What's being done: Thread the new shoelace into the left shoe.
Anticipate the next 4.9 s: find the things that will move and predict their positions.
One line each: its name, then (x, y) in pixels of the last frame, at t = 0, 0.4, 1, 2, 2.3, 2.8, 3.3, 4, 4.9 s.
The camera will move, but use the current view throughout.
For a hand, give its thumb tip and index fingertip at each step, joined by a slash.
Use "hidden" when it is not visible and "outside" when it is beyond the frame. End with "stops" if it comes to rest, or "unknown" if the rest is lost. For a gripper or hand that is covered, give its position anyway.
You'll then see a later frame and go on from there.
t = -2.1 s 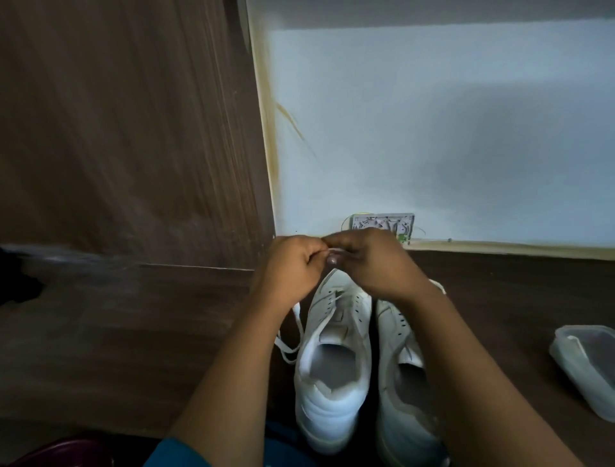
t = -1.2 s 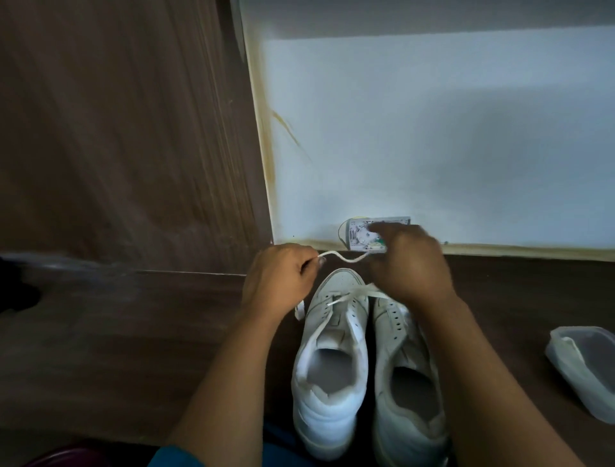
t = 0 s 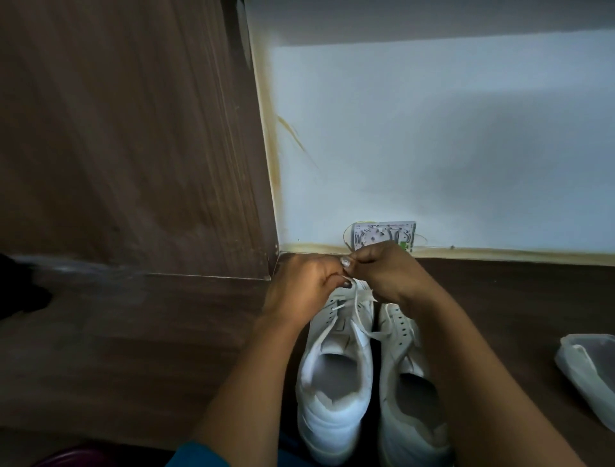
white shoelace: (350, 279) (339, 277) (340, 298) (412, 290) (413, 291) (412, 293) (415, 296) (414, 299) (330, 281)
left hand: (345, 278)/(346, 275) (328, 279)/(337, 261) (327, 299)/(324, 306) (321, 308)/(323, 300) (322, 307)/(326, 304) (322, 308)/(325, 305) (322, 303)/(329, 305) (325, 307)/(333, 302) (314, 264)/(322, 261)
right hand: (340, 258)/(339, 274) (346, 285)/(349, 289) (346, 294)/(341, 302) (347, 294)/(342, 296) (347, 296)/(345, 298) (337, 302)/(341, 300) (336, 299)/(341, 299) (348, 298)/(350, 297) (344, 291)/(336, 288)

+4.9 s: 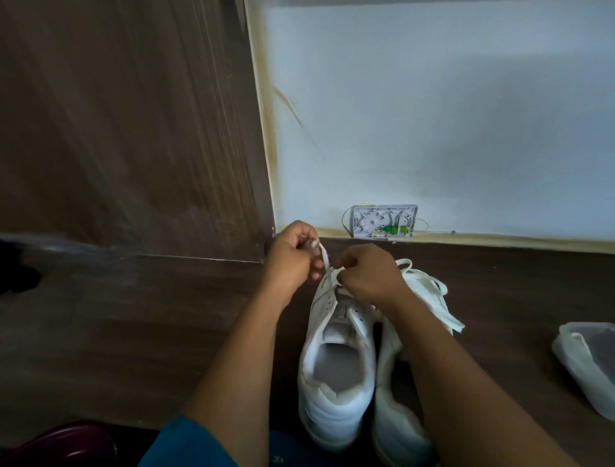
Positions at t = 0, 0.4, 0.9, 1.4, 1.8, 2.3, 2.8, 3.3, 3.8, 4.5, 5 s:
white shoelace: (328, 266) (335, 264) (328, 230) (333, 267) (332, 257) (325, 262) (329, 273) (319, 283) (380, 278) (344, 288) (346, 287)
left hand: (311, 248)/(320, 245) (316, 256)/(324, 252) (322, 263)/(331, 268) (335, 262)/(348, 256) (325, 269)/(342, 259) (325, 281)/(339, 276) (327, 283)/(343, 271) (307, 272)/(302, 279) (327, 282)/(333, 287) (323, 278)/(331, 282) (326, 277)/(332, 281)
right hand: (342, 276)/(334, 272) (346, 271)/(336, 268) (332, 231)/(326, 224) (338, 241)/(326, 235) (339, 222)/(341, 239) (341, 227)/(337, 238) (336, 252)/(337, 263) (371, 282)/(383, 288) (411, 226)/(407, 219) (367, 271)/(360, 263) (359, 287)/(360, 278)

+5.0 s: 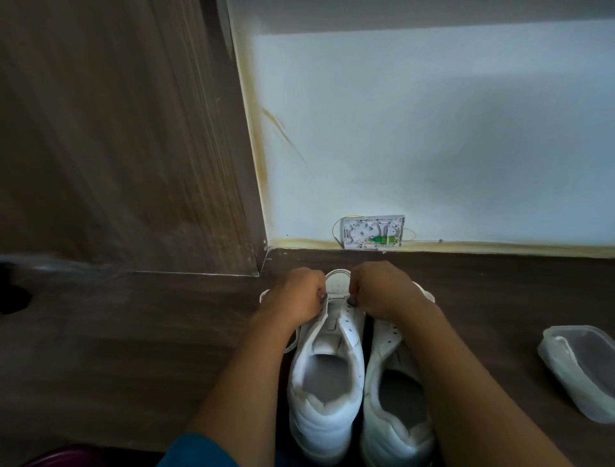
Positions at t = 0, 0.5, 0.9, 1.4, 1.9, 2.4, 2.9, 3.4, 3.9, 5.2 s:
white shoelace: (336, 298) (335, 297) (332, 297) (324, 298) (326, 297) (317, 302) (318, 293) (362, 261) (431, 129) (423, 169)
left hand: (317, 289)/(323, 292) (320, 284)/(313, 293) (314, 287)/(303, 307) (315, 289)/(315, 295) (317, 293)/(312, 303) (313, 298)/(311, 299) (320, 255)/(316, 274) (350, 196)/(353, 220) outside outside
right hand: (349, 298)/(350, 288) (362, 293)/(366, 296) (358, 290)/(355, 287) (326, 300)/(319, 294) (337, 292)/(334, 296) (335, 296)/(332, 299) (361, 293)/(372, 298) (364, 202)/(380, 226) outside outside

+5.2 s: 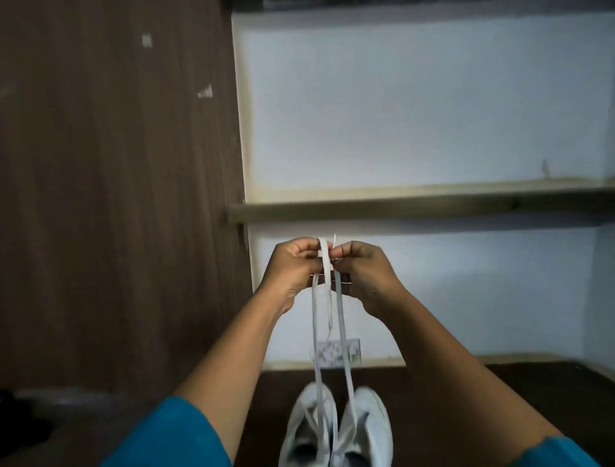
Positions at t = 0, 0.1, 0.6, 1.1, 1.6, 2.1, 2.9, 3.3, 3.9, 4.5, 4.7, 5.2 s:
white shoelace: (329, 323) (327, 356) (321, 420) (320, 433) (321, 433) (330, 405) (332, 325) (323, 246) (333, 220) (331, 232) (331, 289) (329, 452)
white sneaker: (308, 433) (308, 433) (305, 461) outside (307, 465) (307, 465) (312, 415) stops
left hand: (330, 265)/(333, 249) (325, 298)/(329, 286) (317, 385)/(318, 380) (312, 403)/(322, 394) (320, 406)/(323, 396) (321, 406)/(320, 395) (324, 251)/(328, 247) (335, 133)/(348, 123) (341, 56)/(345, 37) (329, 79)/(339, 68) (325, 164)/(333, 170) (327, 352)/(321, 364)
right hand: (337, 267)/(330, 259) (336, 300)/(328, 293) (324, 397)/(330, 399) (329, 395)/(328, 399) (340, 392)/(336, 395) (354, 377)/(352, 385) (346, 240)/(340, 242) (364, 124)/(361, 113) (364, 73)/(363, 52) (351, 72)/(342, 62) (337, 155)/(330, 152) (328, 378)/(333, 386)

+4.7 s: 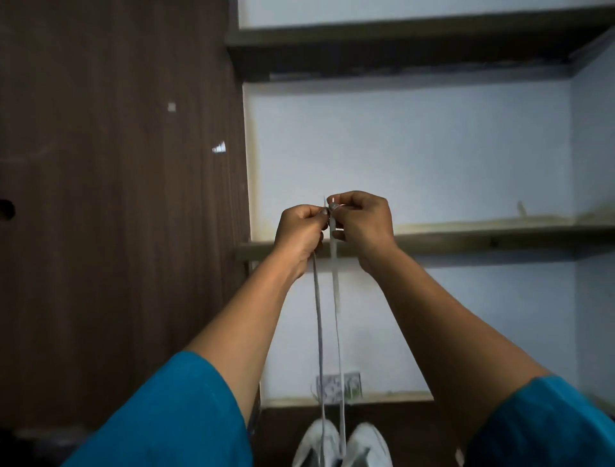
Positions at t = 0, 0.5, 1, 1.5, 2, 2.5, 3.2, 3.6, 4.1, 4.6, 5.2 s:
white shoelace: (329, 323) outside outside outside (328, 352) (336, 260) (335, 425) outside outside (324, 354) (324, 285)
white sneaker: (317, 447) (317, 447) outside outside outside outside outside outside (328, 420) stops
left hand: (322, 215)/(329, 221) (327, 385)/(322, 397) (320, 438)/(328, 436) (313, 409)/(325, 400) (327, 252)/(324, 243) (332, 139)/(331, 135) (322, 346)/(323, 347) (309, 443)/(319, 440) (309, 410)/(310, 420) (321, 312)/(334, 298) (327, 175)/(333, 168)
right hand: (332, 209)/(326, 207) (328, 411)/(334, 420) (338, 430)/(339, 435) (339, 395)/(336, 401) (350, 251)/(350, 255) (341, 133)/(337, 139) (327, 350)/(323, 353) (327, 416)/(322, 411) (332, 414)/(323, 410) (334, 317)/(327, 315) (350, 179)/(353, 172)

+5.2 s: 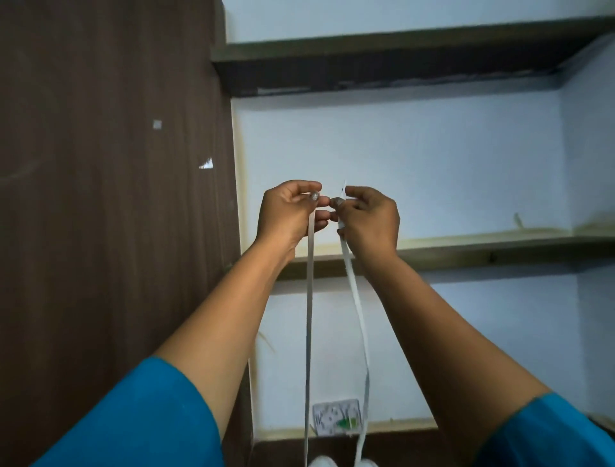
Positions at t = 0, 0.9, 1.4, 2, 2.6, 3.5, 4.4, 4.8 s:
white shoelace: (312, 313) (306, 288) (312, 311) (325, 318) (307, 306) (308, 359) (310, 398) (315, 384)
left hand: (313, 195)/(319, 188) (305, 178)/(303, 176) (311, 204)/(307, 206) (317, 263)/(318, 272) (313, 248)/(311, 272) (307, 359)/(303, 375) (309, 353)/(309, 366) (315, 336)/(315, 351)
right hand: (338, 199)/(340, 191) (307, 178)/(302, 182) (312, 211)/(306, 214) (328, 218)/(321, 230) (329, 186)/(320, 195) (328, 261)/(322, 270) (296, 396)/(297, 401) (307, 356)/(307, 374)

